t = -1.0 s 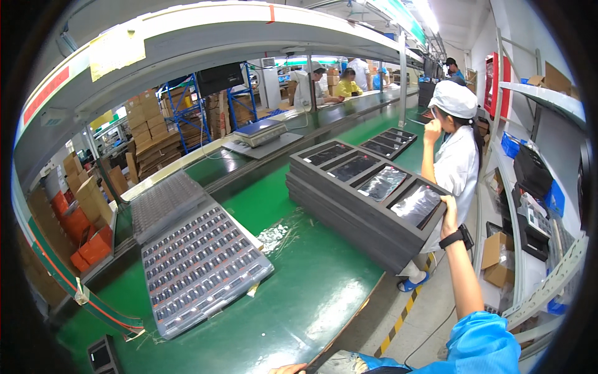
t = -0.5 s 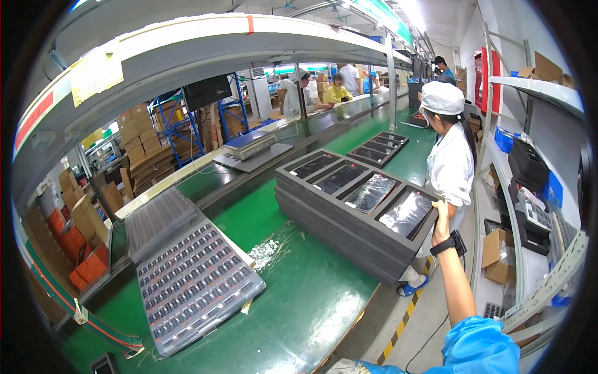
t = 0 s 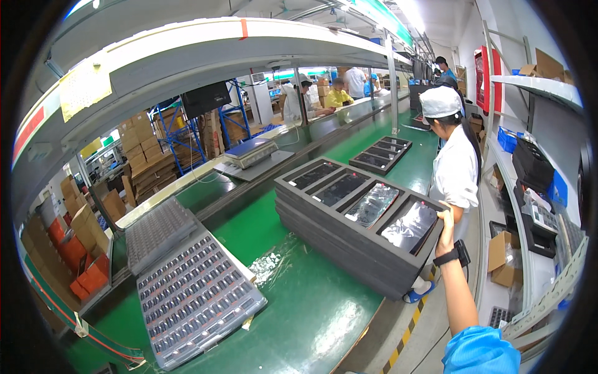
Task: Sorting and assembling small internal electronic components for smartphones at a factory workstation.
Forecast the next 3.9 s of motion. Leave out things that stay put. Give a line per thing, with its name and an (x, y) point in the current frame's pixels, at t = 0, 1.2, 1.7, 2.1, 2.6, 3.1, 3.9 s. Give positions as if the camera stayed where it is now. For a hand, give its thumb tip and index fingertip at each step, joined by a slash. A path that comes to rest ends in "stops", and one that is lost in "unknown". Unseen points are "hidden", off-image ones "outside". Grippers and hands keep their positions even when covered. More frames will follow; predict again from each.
right hand: (442, 213)/(439, 203) (300, 200)/(293, 192) (284, 191)/(283, 181) (271, 188)/(284, 174) (272, 188)/(276, 182) (271, 190)/(278, 175) (276, 258)/(270, 238)

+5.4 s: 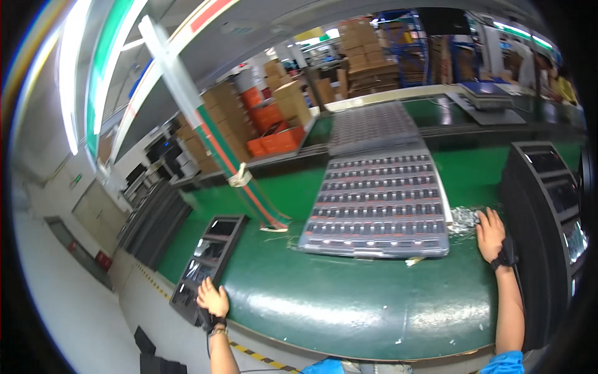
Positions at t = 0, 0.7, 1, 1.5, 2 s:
black foam tray with four phone screens: (206, 263) (199, 271) (202, 270) (256, 302) (267, 307)
left hand: (221, 289)/(207, 279) (211, 314)/(191, 305) (205, 329)/(193, 318) (339, 320)/(322, 300) (360, 346)/(323, 309)
right hand: (481, 228)/(482, 213) (480, 227)/(481, 212) (479, 226)/(480, 211) (478, 227)/(480, 212) (474, 243)/(476, 228)

